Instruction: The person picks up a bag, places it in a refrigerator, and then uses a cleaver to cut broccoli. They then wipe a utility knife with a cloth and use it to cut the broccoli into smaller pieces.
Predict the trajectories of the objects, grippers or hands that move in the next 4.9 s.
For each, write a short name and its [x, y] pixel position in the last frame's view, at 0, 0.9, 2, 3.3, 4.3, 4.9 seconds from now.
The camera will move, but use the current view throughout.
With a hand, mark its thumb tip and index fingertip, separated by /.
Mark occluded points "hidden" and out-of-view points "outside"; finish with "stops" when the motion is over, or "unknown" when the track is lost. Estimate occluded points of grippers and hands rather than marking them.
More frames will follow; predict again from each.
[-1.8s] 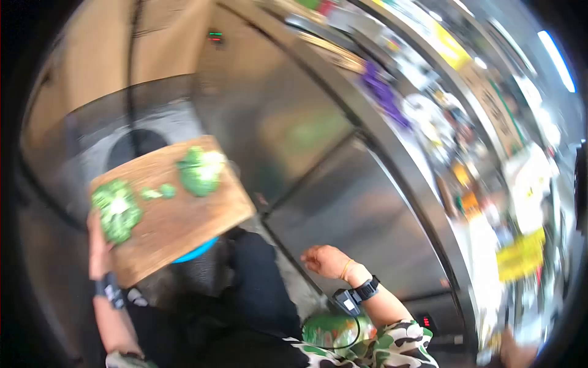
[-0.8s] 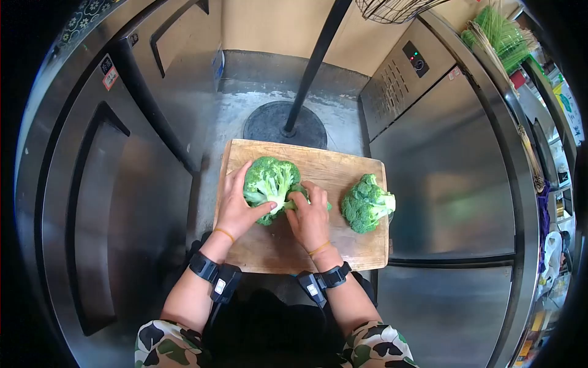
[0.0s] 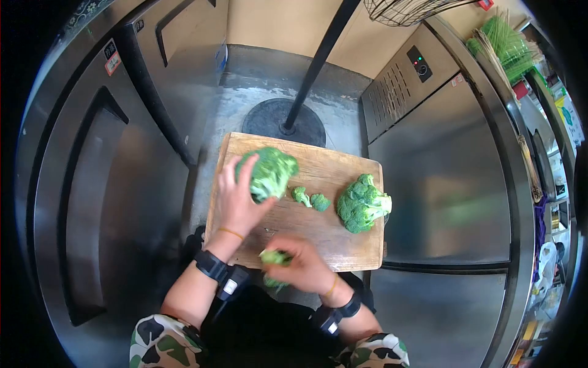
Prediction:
trimmed broccoli head: [267, 173] [250, 177] [246, 172] [241, 174] stops
green utility knife: hidden hidden hidden [249, 225] [215, 229] [243, 244]
dark green broccoli floret: [275, 267] hidden [318, 192] stops
left hand: [269, 199]/[255, 158] [236, 183]/[230, 158] [237, 194]/[226, 169] [258, 211]/[259, 215] [220, 218]/[226, 223] [236, 228]/[258, 214]
right hand: [271, 257]/[271, 246] [298, 191]/[300, 174] [506, 350]/[510, 346] [376, 214]/[382, 194] unknown

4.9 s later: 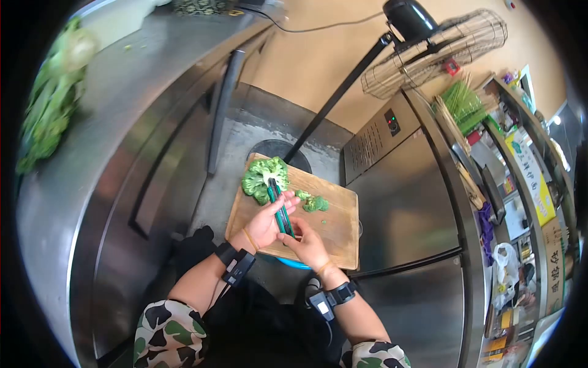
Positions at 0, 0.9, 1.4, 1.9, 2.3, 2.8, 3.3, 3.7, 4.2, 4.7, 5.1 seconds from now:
trimmed broccoli head: [265, 179] [265, 179] [265, 179] [265, 178] [274, 198] stops
green utility knife: [280, 209] [310, 210] [301, 210] [314, 206] [305, 212] [298, 223] [295, 223] [295, 220] [291, 218] [294, 220] [297, 216]
left hand: [280, 196]/[292, 192] [308, 200]/[314, 207] [309, 209]/[308, 212] [273, 190]/[277, 167] [273, 196]/[282, 183] [277, 208]/[287, 193] [280, 206]/[290, 189] [282, 206]/[292, 189] [279, 203]/[288, 186] [277, 201]/[283, 183] [276, 201]/[283, 183]
right hand: [281, 233]/[284, 223] [320, 217]/[319, 217] [295, 226]/[297, 207] [311, 208]/[309, 210] [303, 218]/[306, 219] [296, 231]/[302, 229] [292, 230]/[300, 231] [291, 226]/[298, 229] [287, 224]/[293, 225] [292, 228]/[299, 228] [295, 222]/[301, 224]

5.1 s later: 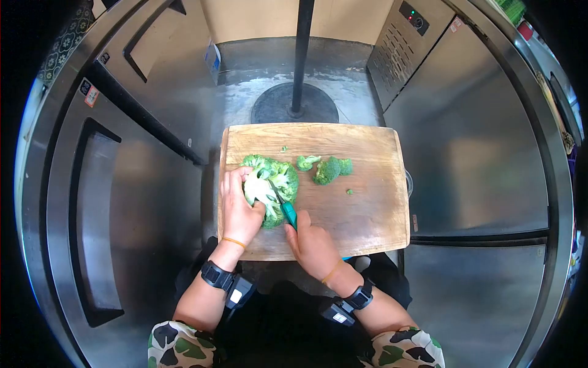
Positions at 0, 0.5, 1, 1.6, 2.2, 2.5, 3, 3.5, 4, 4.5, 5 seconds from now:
green utility knife: [289, 214] [288, 216] [327, 216] [291, 185] [345, 176] [373, 181] [389, 178] [394, 178] [344, 189] [348, 188] [325, 206]
broccoli floret with pale stem: hidden hidden hidden hidden [323, 193] [344, 189] [363, 181] stops
left hand: [253, 200]/[250, 172] [256, 201]/[256, 174] [250, 199]/[252, 171] [261, 201]/[270, 178] [264, 187]/[256, 180] [262, 175]/[257, 177] [255, 172]/[256, 162] [246, 170]/[252, 166] [326, 233]/[324, 213] [330, 235]/[328, 232] [321, 235]/[329, 231]
right hand: [286, 227]/[299, 224] [284, 228]/[297, 224] [321, 220]/[318, 225] [290, 199]/[291, 178] [330, 192]/[329, 187] [353, 191]/[352, 179] [368, 181]/[371, 173] [383, 178]/[377, 167] [332, 194]/[319, 175] [346, 181]/[342, 175] [377, 205]/[378, 191]

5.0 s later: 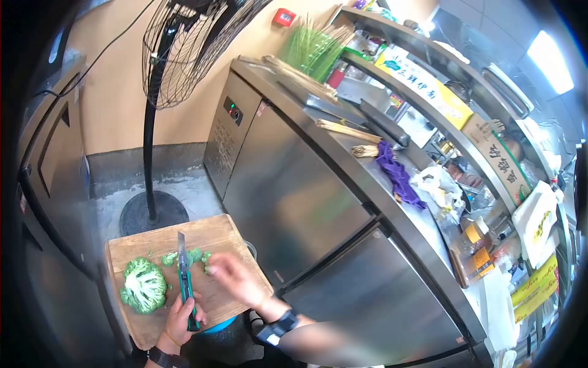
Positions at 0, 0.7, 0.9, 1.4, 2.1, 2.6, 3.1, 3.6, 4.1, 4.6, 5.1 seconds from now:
green utility knife: [186, 281] [211, 313] [238, 339] outside outside outside outside outside outside outside outside
purple cloth: [397, 175] [409, 211] [341, 321] [294, 323] [268, 341] [307, 354] [299, 350] outside outside [274, 346] [240, 341]
left hand: [191, 300]/[197, 297] [218, 343]/[226, 335] outside/[252, 360] outside outside outside outside outside outside outside outside
right hand: [213, 267]/[212, 259] [426, 208]/[419, 198] [386, 295]/[374, 273] [301, 302]/[307, 295] [299, 308]/[298, 301] [267, 366]/[272, 357] [304, 340]/[302, 332] [276, 350]/[274, 346] [274, 357]/[278, 351] [270, 321]/[277, 308] [259, 292]/[262, 281]

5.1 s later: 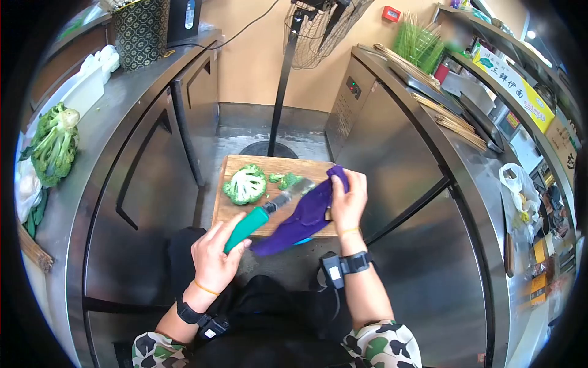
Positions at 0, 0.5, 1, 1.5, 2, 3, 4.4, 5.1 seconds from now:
green utility knife: [260, 214] [245, 186] [275, 219] [281, 193] [293, 228] [266, 221] [281, 191] [300, 171]
purple cloth: [303, 216] [326, 251] [294, 197] [301, 210] [320, 205] [344, 197] [484, 173] [484, 173]
left hand: [249, 241]/[244, 213] [240, 218]/[229, 193] [269, 238]/[265, 214] [272, 222]/[266, 195] [272, 250]/[275, 224] [257, 237]/[271, 237] [270, 197]/[296, 206] [248, 176]/[242, 167]
right hand: [335, 177]/[339, 170] [323, 226]/[324, 222] [303, 198]/[308, 177] [312, 195]/[317, 179] [343, 184]/[350, 186] [355, 191]/[357, 184] [400, 181]/[394, 187] [299, 172]/[292, 178]

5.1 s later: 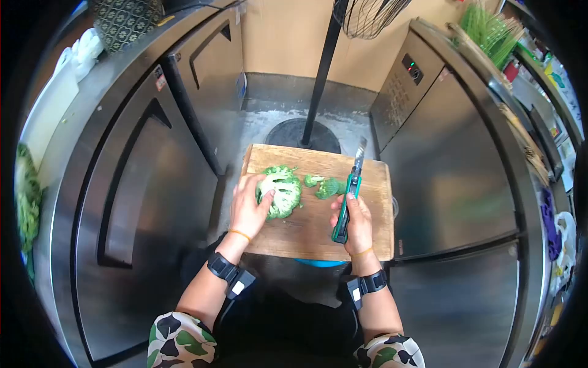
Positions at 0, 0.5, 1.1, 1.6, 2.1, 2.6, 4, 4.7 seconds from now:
green utility knife: [350, 193] [308, 205] [304, 215] [312, 207] [309, 215] [308, 209] [320, 206] [299, 209]
small light green broccoli floret: hidden hidden hidden hidden hidden hidden [309, 184] [305, 197]
left hand: [274, 194]/[267, 180] [280, 188]/[275, 173] [282, 197]/[277, 178] [278, 193]/[274, 173] [276, 195]/[274, 175] [283, 198]/[283, 176] [279, 197]/[284, 177] [268, 198]/[270, 179]
right hand: [349, 196]/[338, 202] [308, 218]/[317, 219] [305, 228]/[314, 227] [317, 207]/[309, 212] [310, 210]/[304, 216] [304, 217]/[310, 221] [316, 215]/[324, 214] [299, 218]/[303, 214]

